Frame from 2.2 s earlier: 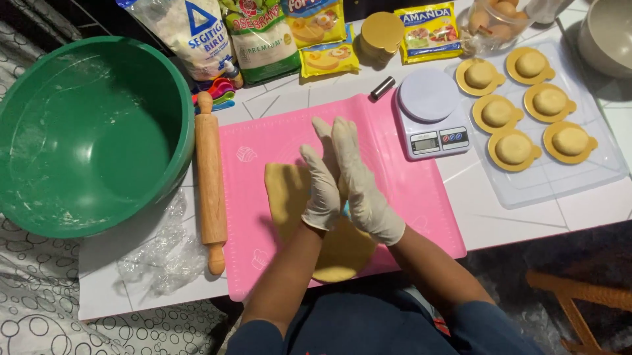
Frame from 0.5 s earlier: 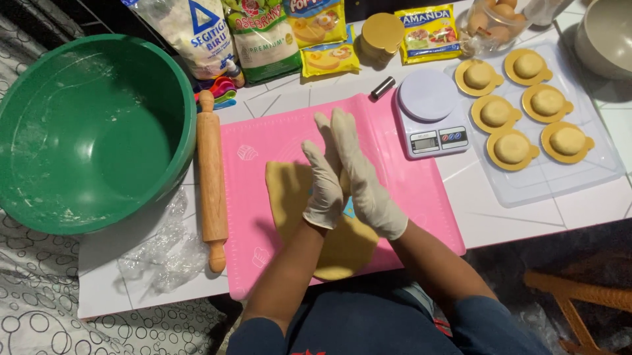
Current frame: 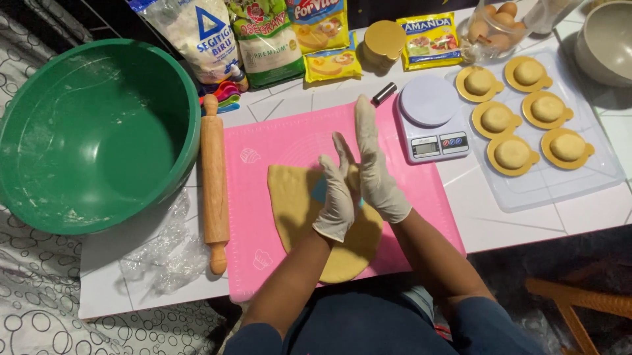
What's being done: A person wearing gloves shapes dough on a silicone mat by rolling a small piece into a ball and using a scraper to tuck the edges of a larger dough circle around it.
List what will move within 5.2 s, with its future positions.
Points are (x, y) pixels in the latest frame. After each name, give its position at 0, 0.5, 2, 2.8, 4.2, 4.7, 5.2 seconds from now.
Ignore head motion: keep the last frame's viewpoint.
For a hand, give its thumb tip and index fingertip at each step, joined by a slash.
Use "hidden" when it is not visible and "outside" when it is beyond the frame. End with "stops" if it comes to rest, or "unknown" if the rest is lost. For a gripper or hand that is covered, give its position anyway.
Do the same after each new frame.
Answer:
left hand: (336, 163)/(350, 136) (323, 160)/(342, 132) (315, 153)/(330, 136) (318, 162)/(340, 133) (331, 161)/(339, 131) (316, 147)/(340, 129) (347, 169)/(359, 147)
right hand: (360, 153)/(353, 110) (364, 169)/(353, 119) (358, 168)/(352, 110) (373, 173)/(360, 113) (368, 171)/(358, 121) (356, 161)/(352, 106) (384, 140)/(370, 104)

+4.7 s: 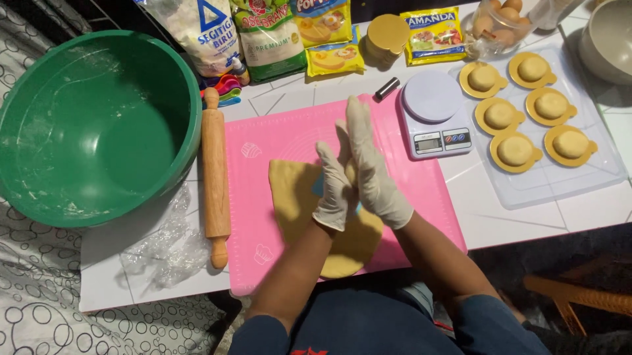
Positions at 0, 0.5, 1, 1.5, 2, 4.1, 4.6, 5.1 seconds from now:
small dough ball: (352, 172) (364, 178) (357, 182) (352, 175) (359, 177) (358, 183) (355, 179) (351, 183)
left hand: (316, 143)/(340, 125) (347, 166)/(359, 144) (317, 153)/(335, 134) (315, 150)/(336, 129) (328, 159)/(339, 132) (328, 148)/(329, 127) (313, 149)/(343, 130) (310, 147)/(333, 123)
right hand: (355, 157)/(353, 102) (384, 135)/(370, 99) (362, 168)/(357, 118) (349, 172)/(349, 121) (383, 155)/(363, 102) (374, 162)/(368, 107) (405, 125)/(382, 88) (432, 180)/(395, 116)

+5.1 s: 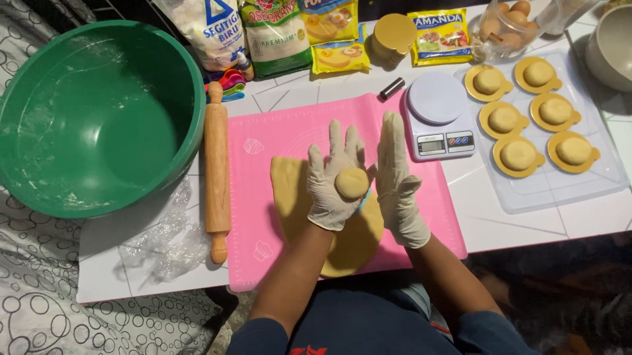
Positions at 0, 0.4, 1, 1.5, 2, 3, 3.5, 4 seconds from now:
small dough ball: (352, 183) (353, 186) (355, 184) (358, 185) (357, 179) stops
left hand: (311, 145)/(335, 122) (330, 151)/(338, 127) (323, 146)/(346, 124) (325, 151)/(346, 130) (330, 161)/(346, 135) (322, 154)/(340, 132) (330, 149)/(347, 122) (334, 145)/(349, 119)
right hand: (435, 183)/(398, 117) (422, 191)/(391, 121) (405, 189)/(382, 116) (364, 185)/(366, 120) (378, 167)/(362, 111) (376, 150)/(366, 105) (367, 153)/(369, 113) (400, 154)/(380, 95)

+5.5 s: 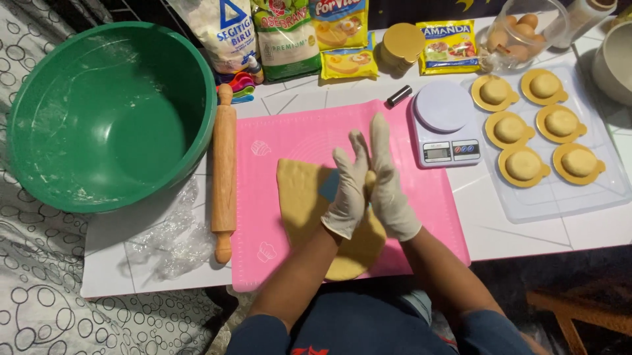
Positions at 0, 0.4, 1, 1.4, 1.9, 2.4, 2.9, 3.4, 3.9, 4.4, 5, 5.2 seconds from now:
left hand: (354, 163)/(357, 142) (332, 158)/(345, 136) (325, 154)/(344, 131) (329, 153)/(348, 125) (338, 159)/(358, 135) (330, 164)/(351, 134) (339, 162)/(350, 135) (346, 159)/(357, 139) (351, 154)/(341, 128) (343, 149)/(365, 142) (355, 159)/(364, 138) (352, 157)/(356, 141)
right hand: (383, 166)/(376, 116) (400, 151)/(388, 99) (379, 154)/(381, 107) (373, 166)/(372, 116) (377, 165)/(380, 106) (384, 153)/(386, 100) (361, 169)/(370, 116) (380, 164)/(371, 97) (432, 179)/(412, 121) (439, 175)/(405, 102) (433, 198)/(422, 120) (427, 204)/(419, 123)

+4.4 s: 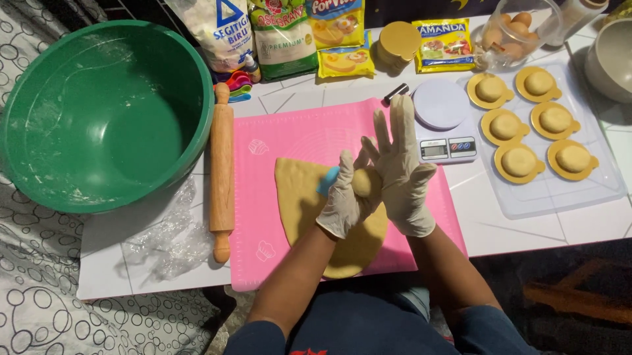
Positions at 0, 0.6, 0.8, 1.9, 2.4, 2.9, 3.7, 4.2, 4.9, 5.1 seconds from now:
small dough ball: (365, 182) (369, 185) (366, 185) (367, 182) (361, 182) (376, 170) (319, 183) (321, 188) stops
left hand: (346, 149)/(368, 142) (358, 158)/(367, 137) (356, 157)/(359, 140) (339, 156)/(373, 161) (329, 157)/(356, 155) (328, 159)/(340, 141) (293, 150)/(339, 143) (298, 152)/(341, 147) stops
right hand: (444, 174)/(410, 102) (439, 197)/(427, 119) (433, 203)/(423, 122) (442, 193)/(414, 114) (449, 181)/(415, 113) (428, 160)/(378, 138) (407, 49)/(410, 50) (400, 50)/(410, 49) (414, 46)/(418, 45) (412, 46)/(417, 45)

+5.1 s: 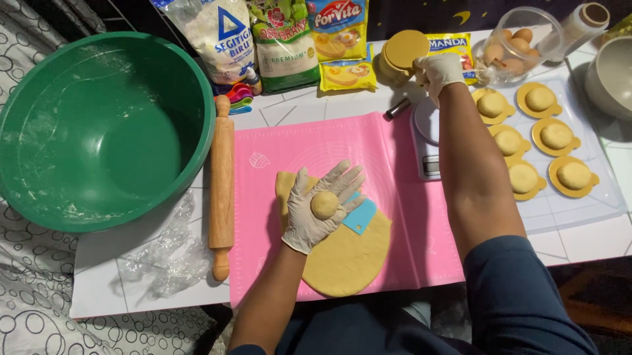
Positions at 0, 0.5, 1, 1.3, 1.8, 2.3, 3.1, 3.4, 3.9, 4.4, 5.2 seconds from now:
small dough ball: (325, 205) (325, 204) (322, 205) (333, 212) (342, 216) (351, 221) (379, 231) (443, 207) (444, 207) (425, 210) (429, 210)
round gold cake board with tab: (407, 49) (401, 53) (413, 175) (416, 207) (413, 202) (415, 203) (418, 202) (418, 202) (424, 209) stops
left hand: (302, 170)/(345, 164) (299, 169)/(344, 161) (293, 170)/(343, 161) (304, 175)/(355, 169) (317, 177)/(368, 173) (324, 181)/(375, 176) (344, 189)/(359, 172) (402, 214)/(391, 174) (419, 234)/(422, 172) (416, 234)/(413, 185) (414, 240)/(410, 208)
right hand: (414, 60)/(419, 58) (421, 58)/(418, 61) (431, 165)/(436, 169) (433, 197)/(434, 198) (429, 199)/(427, 196) (437, 187)/(424, 183) (353, 247)/(358, 199) (427, 220)/(435, 186) (430, 221)/(442, 185) (416, 230)/(423, 181) (422, 235)/(456, 190)

